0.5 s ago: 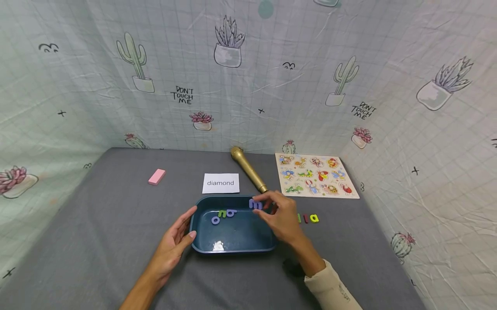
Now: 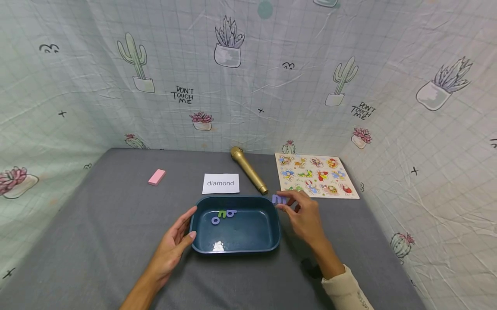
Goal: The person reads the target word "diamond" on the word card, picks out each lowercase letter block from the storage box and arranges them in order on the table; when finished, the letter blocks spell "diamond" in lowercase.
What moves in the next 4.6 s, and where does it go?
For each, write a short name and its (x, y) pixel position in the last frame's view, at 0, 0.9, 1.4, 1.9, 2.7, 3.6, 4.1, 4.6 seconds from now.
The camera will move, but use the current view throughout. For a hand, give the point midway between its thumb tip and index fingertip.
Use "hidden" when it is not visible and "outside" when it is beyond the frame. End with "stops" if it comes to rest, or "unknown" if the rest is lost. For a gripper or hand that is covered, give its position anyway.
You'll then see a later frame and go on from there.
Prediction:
purple letter m: (279, 200) (316, 203) (326, 207) (326, 217) stops
right hand: (276, 201) (315, 204) (324, 209) (325, 218) (322, 220) (299, 204) (269, 207) (240, 213)

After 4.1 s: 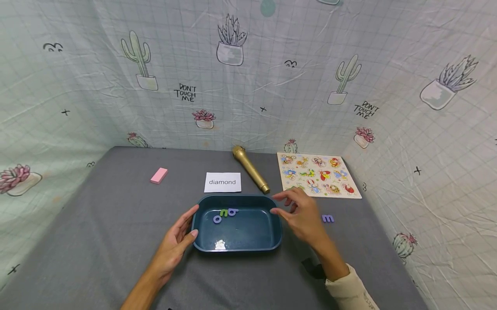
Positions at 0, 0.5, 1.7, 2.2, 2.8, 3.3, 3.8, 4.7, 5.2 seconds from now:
purple letter o: (217, 220) (217, 220) (217, 220) (217, 220) (219, 222) (224, 226) (224, 226) (222, 212) (232, 205)
right hand: (271, 206) (242, 212) (211, 216) (213, 221) (214, 225) (218, 228) (219, 228) (217, 213) (228, 207)

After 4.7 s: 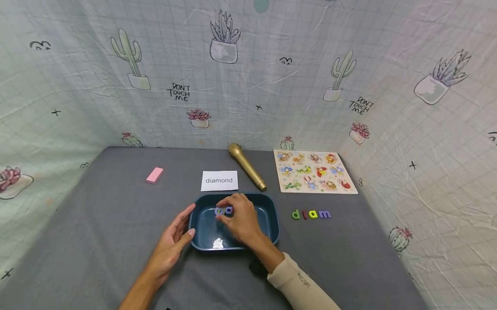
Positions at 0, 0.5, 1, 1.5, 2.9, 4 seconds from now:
purple letter o: (219, 212) (230, 205) (247, 202) (268, 198) (321, 203) (339, 214)
right hand: (215, 213) (226, 207) (243, 202) (265, 198) (318, 204) (336, 215)

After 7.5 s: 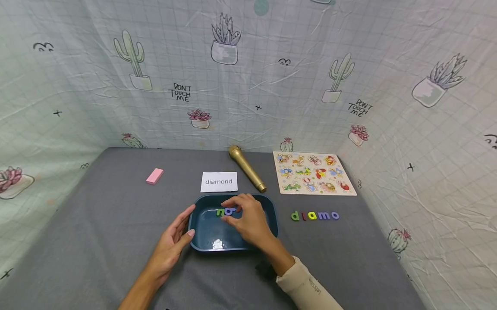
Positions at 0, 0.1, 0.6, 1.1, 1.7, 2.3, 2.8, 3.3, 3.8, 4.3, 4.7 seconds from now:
green letter n: (220, 212) (220, 212) (220, 212) (220, 214) (221, 218) (221, 221) (220, 220) (219, 211) (229, 205) (254, 200) (275, 198)
right hand: (220, 213) (217, 213) (213, 215) (214, 218) (214, 220) (217, 224) (214, 220) (214, 212) (225, 207) (250, 200) (272, 198)

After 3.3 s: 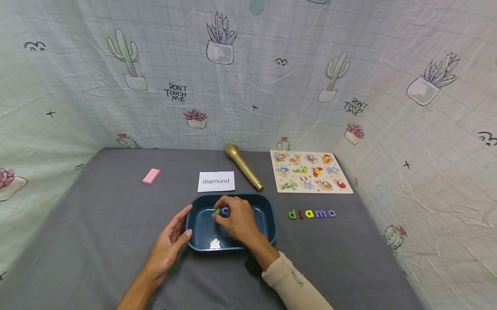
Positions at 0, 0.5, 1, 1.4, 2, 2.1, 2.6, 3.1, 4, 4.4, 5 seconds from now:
green letter n: (217, 211) (226, 205) (251, 200) (272, 198) (303, 200) (308, 200) (333, 205) (342, 212) stops
right hand: (212, 212) (223, 208) (247, 200) (270, 198) (302, 200) (307, 201) (331, 205) (340, 212) stops

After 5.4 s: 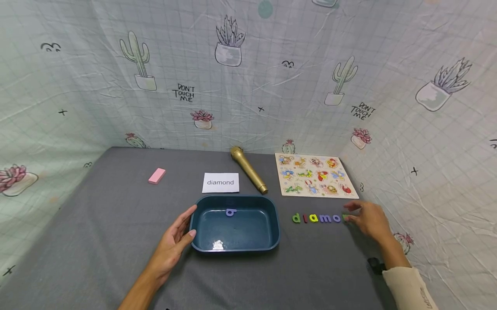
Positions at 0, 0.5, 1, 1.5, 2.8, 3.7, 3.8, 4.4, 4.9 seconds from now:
purple letter d: (231, 212) (231, 212) (231, 212) (231, 212) (230, 212) (233, 222) stops
right hand: (344, 213) (326, 200) (295, 200) (256, 209) (227, 216) (228, 225) (227, 225) (226, 220) (225, 225)

